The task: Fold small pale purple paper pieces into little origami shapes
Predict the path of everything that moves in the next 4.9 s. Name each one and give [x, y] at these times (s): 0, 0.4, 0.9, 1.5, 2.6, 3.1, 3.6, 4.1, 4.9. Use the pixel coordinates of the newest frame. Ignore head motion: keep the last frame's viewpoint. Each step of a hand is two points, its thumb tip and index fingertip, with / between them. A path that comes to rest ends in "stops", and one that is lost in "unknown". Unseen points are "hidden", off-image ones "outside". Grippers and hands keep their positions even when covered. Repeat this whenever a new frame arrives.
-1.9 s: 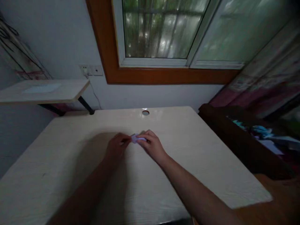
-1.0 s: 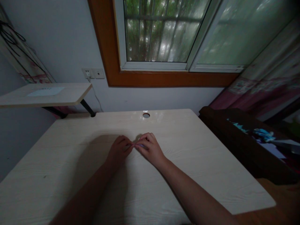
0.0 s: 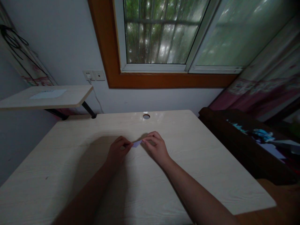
pale purple folded paper: [136, 144] [136, 142] [136, 141] [136, 145] [135, 144] [136, 146] [139, 143] [140, 141] [139, 137]
left hand: [132, 144]/[131, 146] [129, 142]/[129, 144] [125, 139]/[125, 141] [132, 143]/[132, 142] [130, 142]/[131, 144] [132, 144]/[132, 146] [132, 145]/[132, 147] [132, 144]/[131, 146] [129, 142]/[129, 144]
right hand: [144, 140]/[143, 140] [146, 139]/[144, 140] [146, 138]/[144, 139] [143, 141]/[142, 141] [144, 139]/[143, 140] [141, 144]/[140, 144] [145, 139]/[144, 140] [147, 137]/[146, 138] [143, 140]/[145, 133]

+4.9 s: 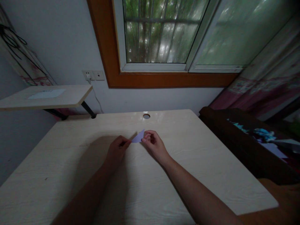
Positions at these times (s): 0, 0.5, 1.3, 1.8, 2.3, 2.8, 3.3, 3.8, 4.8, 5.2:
pale purple folded paper: [139, 137] [141, 139] [138, 146] [137, 145] [135, 141] [135, 141] [135, 143] [135, 143] [137, 145] [138, 146]
left hand: [129, 142]/[129, 144] [132, 143]/[131, 147] [133, 147]/[133, 137] [132, 144]/[131, 139] [130, 141]/[130, 137] [130, 143]/[132, 137] [131, 144]/[133, 141] [130, 144]/[131, 143] [133, 147]/[134, 148] [133, 147]/[134, 148]
right hand: [144, 140]/[145, 133] [146, 139]/[148, 131] [143, 145]/[143, 139] [144, 141]/[145, 136] [139, 146]/[140, 138] [141, 143]/[140, 138] [141, 143]/[140, 140] [140, 144]/[140, 141] [139, 146]/[137, 144] [139, 146]/[137, 145]

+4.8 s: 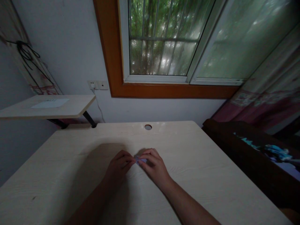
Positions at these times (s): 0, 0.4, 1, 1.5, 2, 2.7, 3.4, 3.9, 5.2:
left hand: [134, 162]/[135, 163] [134, 162]/[135, 163] [134, 160]/[135, 162] [135, 161]/[136, 160] [131, 157]/[131, 158] [134, 161]/[135, 161] [131, 157]/[131, 158] [131, 156]/[132, 148] [129, 154]/[127, 145]
right hand: [140, 162]/[138, 159] [140, 162]/[138, 160] [140, 161]/[139, 159] [139, 162]/[138, 161] [143, 157]/[141, 158] [140, 161]/[138, 161] [140, 159]/[139, 160] [142, 158]/[141, 161] [148, 153]/[147, 150]

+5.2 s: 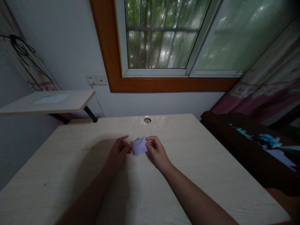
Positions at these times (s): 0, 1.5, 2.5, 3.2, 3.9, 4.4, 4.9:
left hand: [130, 145]/[128, 137] [134, 149]/[133, 144] [134, 152]/[136, 145] [133, 153]/[135, 143] [135, 153]/[136, 148] [134, 149]/[133, 149] [137, 152]/[135, 154]
right hand: [147, 144]/[147, 141] [143, 147]/[142, 143] [138, 151]/[137, 145] [139, 152]/[139, 142] [140, 151]/[138, 142] [140, 151]/[141, 138] [141, 150]/[143, 138]

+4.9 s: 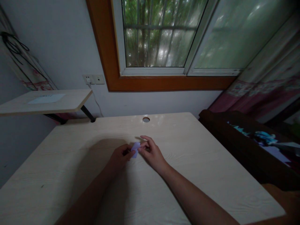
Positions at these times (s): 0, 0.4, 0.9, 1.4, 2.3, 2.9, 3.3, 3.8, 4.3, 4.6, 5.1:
pale purple folded paper: [135, 149] [134, 154] [136, 156] [136, 156] [136, 150] stops
left hand: [135, 151]/[134, 153] [134, 151]/[134, 142] [136, 157]/[137, 147] [135, 153]/[134, 151] [133, 150]/[131, 147] [133, 150]/[133, 148] [136, 152]/[136, 148] [135, 152]/[135, 149] [135, 153]/[134, 146] [135, 152]/[134, 146] [133, 148]/[130, 141]
right hand: [140, 149]/[141, 137] [138, 152]/[139, 140] [138, 153]/[140, 140] [138, 152]/[138, 141] [138, 150]/[140, 145] [138, 152]/[140, 148] [138, 149]/[139, 151] [139, 149]/[140, 149] [138, 151]/[139, 144] [138, 152]/[138, 146] [139, 149]/[139, 143]

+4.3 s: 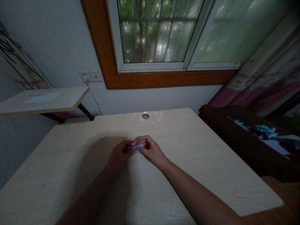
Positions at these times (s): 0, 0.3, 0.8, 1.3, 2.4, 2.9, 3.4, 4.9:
left hand: [134, 150]/[134, 143] [135, 149]/[134, 143] [132, 146]/[129, 139] [134, 147]/[132, 142] [133, 148]/[134, 145] [135, 150]/[138, 145] stops

